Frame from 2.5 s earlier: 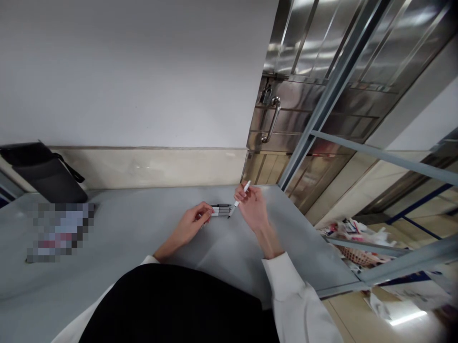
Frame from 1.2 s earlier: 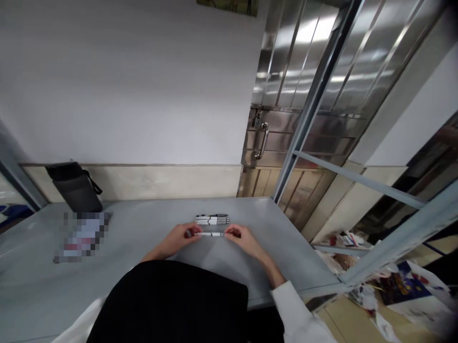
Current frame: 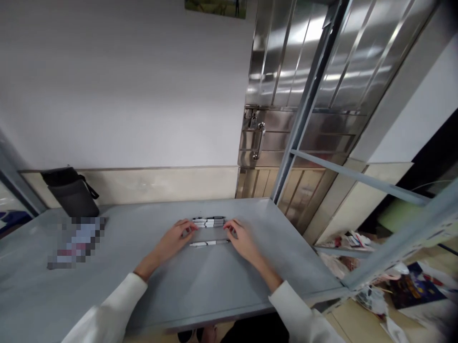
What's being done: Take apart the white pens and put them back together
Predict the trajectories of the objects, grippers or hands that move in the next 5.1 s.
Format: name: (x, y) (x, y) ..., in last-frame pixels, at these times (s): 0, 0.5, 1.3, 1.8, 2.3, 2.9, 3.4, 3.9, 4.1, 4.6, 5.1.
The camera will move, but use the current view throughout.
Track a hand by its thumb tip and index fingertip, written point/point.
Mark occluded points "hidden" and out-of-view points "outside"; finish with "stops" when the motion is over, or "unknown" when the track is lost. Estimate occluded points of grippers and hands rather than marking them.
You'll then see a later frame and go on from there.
white pen: (209, 226) (208, 225) (209, 223) (211, 223) (211, 223) (210, 222) (211, 217) stops
left hand: (195, 231)/(199, 231) (204, 227)/(207, 227) (203, 225)/(205, 224) (204, 226)/(206, 225) (203, 226)/(206, 224) (203, 224)/(206, 224) (204, 218)/(208, 216) (203, 217)/(207, 220) stops
right hand: (228, 228)/(224, 230) (219, 225)/(218, 226) (220, 223)/(221, 223) (222, 221)/(222, 222) (224, 221)/(223, 222) (222, 221)/(222, 223) (226, 217)/(222, 223) (226, 215)/(221, 218) (222, 218)/(220, 216) stops

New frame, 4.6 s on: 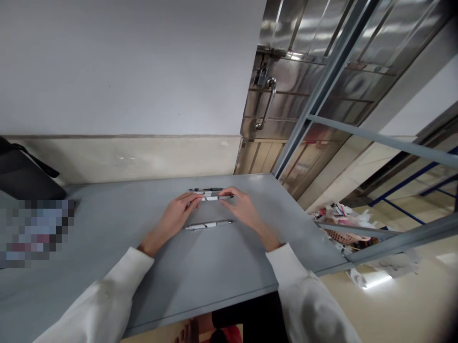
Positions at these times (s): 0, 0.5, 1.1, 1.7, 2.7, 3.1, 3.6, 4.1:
grey pen grip tip: hidden hidden (228, 198) (235, 189) (231, 199) hidden hidden hidden
right hand: (220, 199)/(219, 197) (221, 198)/(219, 199) (222, 198)/(223, 197) (233, 187)/(231, 188) (229, 189)/(226, 200) (237, 184)/(233, 194) (240, 182)/(237, 189) (240, 182)/(238, 191)

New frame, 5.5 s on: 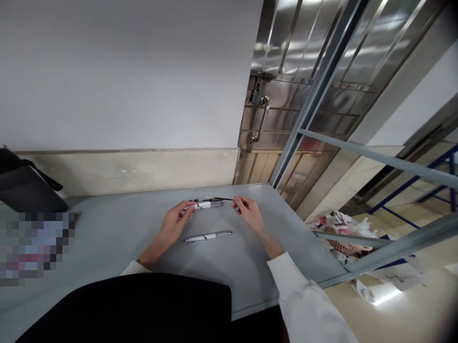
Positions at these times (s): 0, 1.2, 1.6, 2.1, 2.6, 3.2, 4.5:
white pen: (203, 205) (203, 204) (204, 205) (203, 206) (204, 207) (204, 206) (208, 213)
grey pen grip tip: hidden hidden hidden (239, 203) (234, 207) (238, 201) (226, 211)
left hand: (194, 207)/(198, 205) (194, 205)/(198, 206) (193, 205)/(197, 207) (195, 206)/(199, 208) (198, 209)/(202, 208) (197, 208)/(200, 207) (203, 214)/(206, 216)
right hand: (234, 196)/(232, 207) (237, 194)/(233, 201) (235, 198)/(232, 199) (232, 199)/(229, 201) (225, 204)/(222, 206) (231, 199)/(230, 196) (217, 211)/(220, 209)

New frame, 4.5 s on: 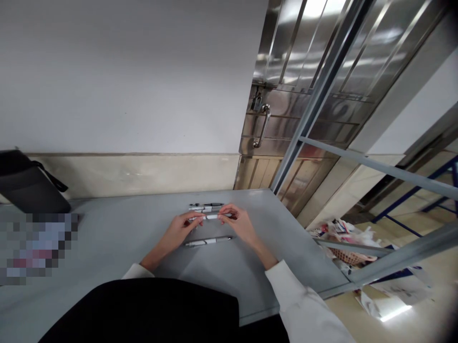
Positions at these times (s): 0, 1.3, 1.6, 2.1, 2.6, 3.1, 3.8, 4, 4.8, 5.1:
white pen: (209, 217) (209, 215) (209, 215) (210, 216) (209, 216) (210, 218) (198, 225) (204, 211) (231, 202) (236, 202)
right hand: (217, 215)/(221, 214) (223, 210)/(220, 210) (222, 211)/(219, 211) (224, 209)/(221, 211) (222, 209)/(219, 211) (223, 208)/(219, 213) (199, 206)/(196, 207) (208, 197)/(205, 201) (242, 182)/(238, 191) (248, 184)/(248, 197)

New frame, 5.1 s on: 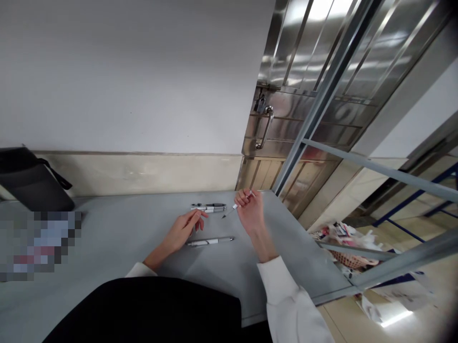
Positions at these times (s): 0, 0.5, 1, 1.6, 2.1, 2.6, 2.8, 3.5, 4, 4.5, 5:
white pen: (238, 203) (238, 202) (240, 201) (241, 200) (205, 211) (210, 221) (210, 233) (212, 238) stops
left hand: (202, 212)/(208, 218) (201, 212)/(208, 218) (202, 213)/(208, 219) (202, 213)/(209, 219) (203, 213)/(203, 209) (200, 222)/(201, 223) (199, 237)/(199, 237) (192, 216)/(196, 217) (189, 216)/(192, 213) (193, 216)/(193, 215) (194, 217)/(197, 212)
right hand: (251, 185)/(250, 198) (252, 185)/(249, 196) (254, 185)/(249, 195) (254, 186)/(251, 194) (207, 212)/(209, 212) (222, 219)/(222, 223) (220, 232)/(220, 233) (227, 216)/(225, 220) (230, 212)/(227, 212) (225, 215)/(224, 212) (224, 210)/(223, 211)

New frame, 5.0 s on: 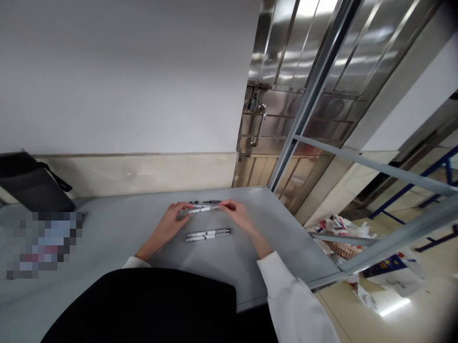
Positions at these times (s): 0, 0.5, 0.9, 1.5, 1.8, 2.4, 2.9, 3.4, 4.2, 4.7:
left hand: (191, 214)/(194, 209) (194, 213)/(197, 212) (195, 215)/(198, 213) (194, 212)/(198, 210) (196, 214)/(199, 212) (198, 213)/(194, 220) (196, 210)/(195, 219) (196, 209)/(200, 209) stops
right hand: (219, 206)/(219, 207) (219, 206)/(219, 207) (219, 207)/(219, 208) (215, 211)/(214, 210) (218, 207)/(216, 214) (219, 209)/(216, 218) (218, 208)/(213, 214) (214, 208)/(213, 207) stops

